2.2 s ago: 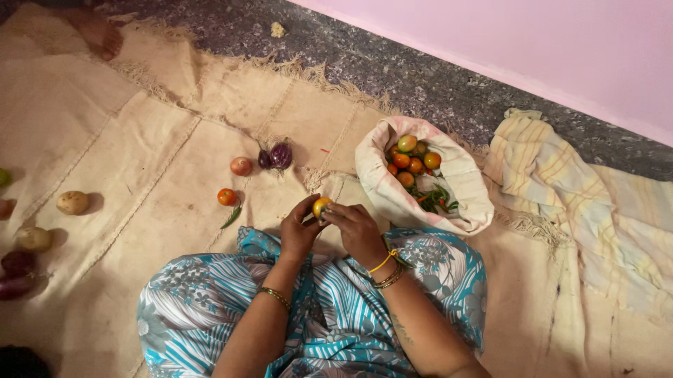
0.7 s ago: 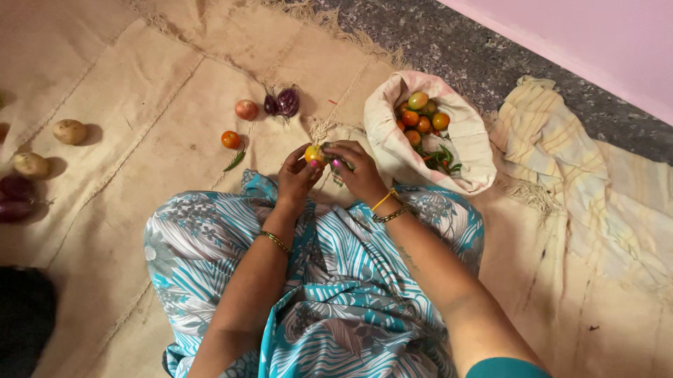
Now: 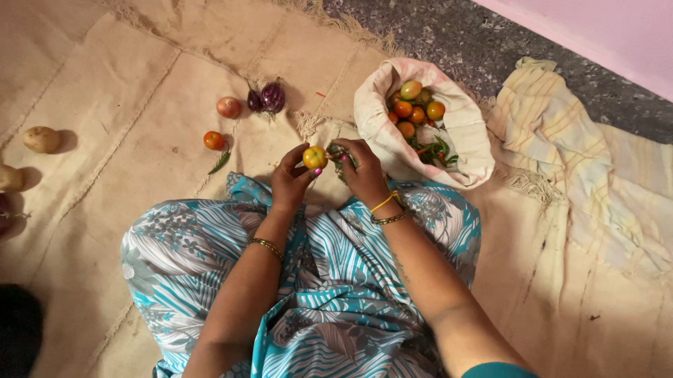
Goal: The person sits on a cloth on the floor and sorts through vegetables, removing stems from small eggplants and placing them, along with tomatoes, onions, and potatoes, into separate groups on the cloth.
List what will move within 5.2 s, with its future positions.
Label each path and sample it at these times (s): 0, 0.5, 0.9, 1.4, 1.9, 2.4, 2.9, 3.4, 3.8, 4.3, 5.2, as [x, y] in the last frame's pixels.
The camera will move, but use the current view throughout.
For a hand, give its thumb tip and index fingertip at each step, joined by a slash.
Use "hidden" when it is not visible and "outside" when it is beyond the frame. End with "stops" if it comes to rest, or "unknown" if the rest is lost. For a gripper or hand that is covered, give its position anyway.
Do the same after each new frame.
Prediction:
yellow-orange tomato: [314, 158] [309, 157] [311, 157] [315, 161] [321, 164] [311, 158] [299, 152] [303, 154] [307, 159] [300, 156] [312, 163]
small green checked cloth: [338, 158] [336, 150] [334, 168] [329, 169] [333, 165] [334, 162] [324, 170] [324, 168] [329, 167] [323, 167] [336, 171]
left hand: [319, 171]/[306, 147] [312, 166]/[301, 144] [318, 171]/[306, 146] [320, 174]/[311, 148] [323, 177]/[315, 150] [313, 170]/[301, 147] [300, 163]/[291, 144] [304, 164]/[297, 144] [302, 161]/[299, 153] [297, 158]/[297, 148] [311, 168]/[308, 152]
right hand: [346, 160]/[336, 143] [345, 160]/[335, 145] [340, 166]/[325, 154] [335, 168]/[320, 156] [343, 166]/[328, 147] [343, 166]/[330, 149] [329, 174]/[317, 162] [330, 170]/[318, 156] [336, 167]/[324, 153] [325, 177]/[309, 163] [334, 164]/[328, 151]

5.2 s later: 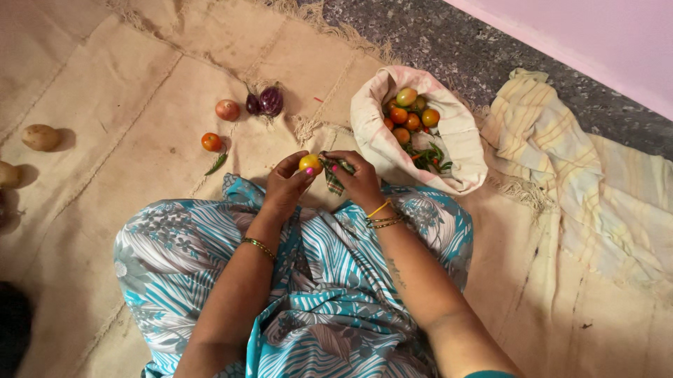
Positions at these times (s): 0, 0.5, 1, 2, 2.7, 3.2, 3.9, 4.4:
small green checked cloth: [334, 173] [328, 174] [324, 169] [323, 178] [321, 181] [325, 172] [327, 172] [319, 165]
left hand: [310, 170]/[307, 154] [290, 160]/[297, 153] [301, 164]/[300, 149] [293, 161]/[291, 149] [297, 162]/[297, 162] [294, 162]/[302, 167] [297, 162]/[307, 164] [286, 157]/[302, 162]
right hand: [332, 167]/[327, 153] [332, 172]/[323, 163] [329, 177]/[314, 163] [324, 179]/[314, 169] [321, 180]/[312, 168] [330, 172]/[320, 158] [332, 172]/[321, 154] [328, 171]/[319, 161]

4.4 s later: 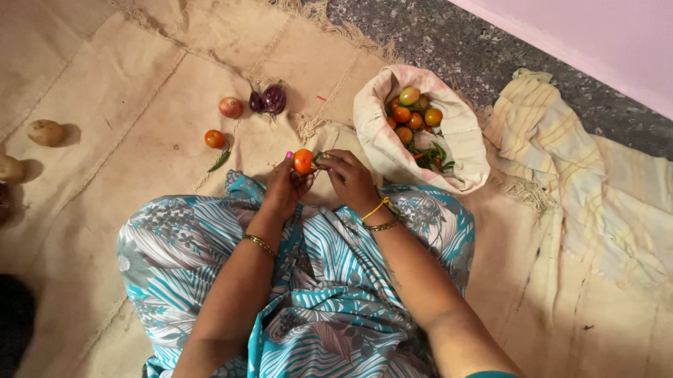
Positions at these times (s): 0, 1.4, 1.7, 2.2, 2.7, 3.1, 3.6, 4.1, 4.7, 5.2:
small green checked cloth: [321, 163] [329, 177] [323, 163] [333, 173] [315, 166] [331, 171] [333, 172] [334, 172] [329, 176] [340, 186]
left hand: [287, 154]/[303, 160] [296, 158]/[304, 160] [299, 160]/[305, 161] [302, 163]/[306, 154] [295, 156]/[305, 154] [300, 162]/[308, 155] [311, 169]/[308, 152] [317, 183]/[302, 147] [297, 167]/[298, 159] [300, 180]/[290, 162]
right hand: [330, 169]/[320, 159] [326, 173]/[319, 159] [326, 176]/[313, 164] [329, 170]/[323, 155] [320, 180]/[306, 171] [328, 170]/[322, 154] [330, 170]/[321, 153] [332, 172]/[328, 159] [336, 182]/[327, 170] [337, 179]/[334, 168]

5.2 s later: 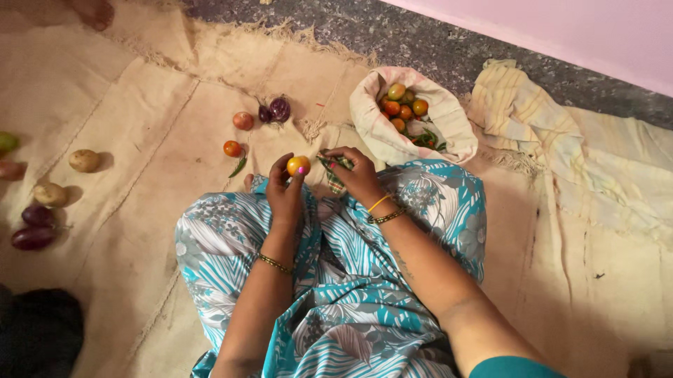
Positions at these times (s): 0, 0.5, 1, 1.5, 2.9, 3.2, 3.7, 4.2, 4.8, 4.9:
yellow-orange tomato: [299, 167] [285, 152] [294, 149] [303, 150] [300, 158] [301, 158] [301, 158] [298, 160] [292, 159] [290, 158]
small green checked cloth: [335, 171] [308, 166] [317, 155] [325, 158] [324, 155] [317, 153] [327, 159] [305, 156] [301, 150] [300, 152]
left hand: [300, 172]/[290, 159] [284, 156]/[278, 146] [290, 150]/[287, 142] [295, 155]/[294, 146] [308, 167]/[294, 146] [309, 169]/[294, 148] [311, 169]/[294, 144] [306, 168]/[290, 150] [292, 161]/[292, 154] [285, 160]/[288, 156]
right hand: [331, 165]/[327, 155] [311, 167]/[303, 157] [318, 156]/[310, 146] [323, 156]/[318, 145] [325, 157]/[315, 141] [317, 156]/[310, 142] [325, 159]/[316, 147] [314, 164]/[305, 156] [308, 159]/[299, 153] [310, 162]/[298, 157]

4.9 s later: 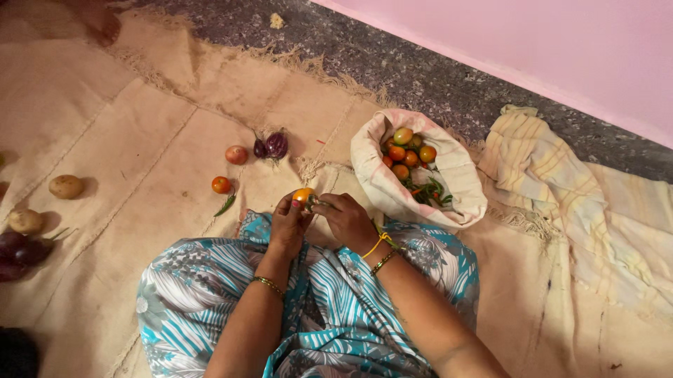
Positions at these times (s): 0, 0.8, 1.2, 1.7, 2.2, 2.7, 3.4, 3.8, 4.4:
small green checked cloth: [317, 203] [329, 206] [335, 206] [316, 205] [328, 204] [336, 200] [333, 199] [318, 204] [326, 206]
right hand: [326, 213]/[314, 208] [330, 207]/[323, 192] [336, 206]/[329, 192] [326, 216]/[313, 204] [333, 208]/[322, 195] [340, 200]/[336, 187] [338, 203]/[333, 186] [331, 213]/[319, 203] [330, 209]/[321, 197]

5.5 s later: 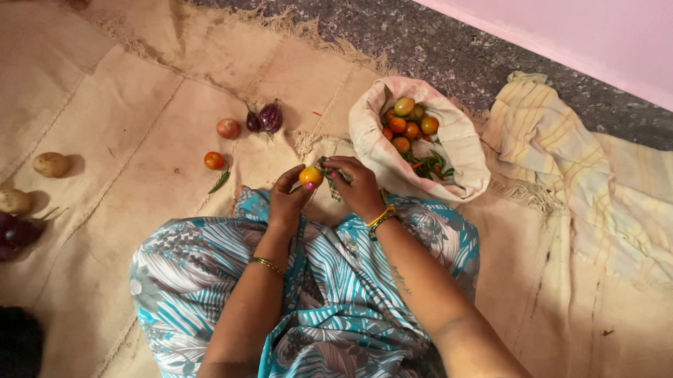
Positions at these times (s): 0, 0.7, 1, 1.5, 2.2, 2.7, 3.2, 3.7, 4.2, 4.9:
yellow-orange tomato: [310, 177] [310, 180] [297, 171] [295, 170] [296, 170] [302, 173] [295, 174] [293, 170] [300, 171] [314, 181]
small green checked cloth: [332, 178] [330, 181] [318, 175] [314, 175] [311, 175] [324, 181] [329, 177] [313, 177] [318, 177] [324, 173]
left hand: [309, 185]/[301, 167] [312, 187]/[305, 169] [293, 177]/[286, 163] [293, 174]/[289, 162] [287, 175]/[291, 167] [288, 176]/[299, 170] [279, 174]/[291, 169] [279, 172]/[290, 173] [290, 174]/[296, 170] [321, 190]/[309, 169]
right hand: [333, 174]/[326, 162] [330, 178]/[322, 168] [327, 185]/[316, 176] [321, 188]/[310, 180] [323, 190]/[310, 179] [324, 176]/[317, 164] [331, 177]/[327, 163] [322, 187]/[313, 176] [324, 182]/[315, 169] [333, 178]/[323, 169]

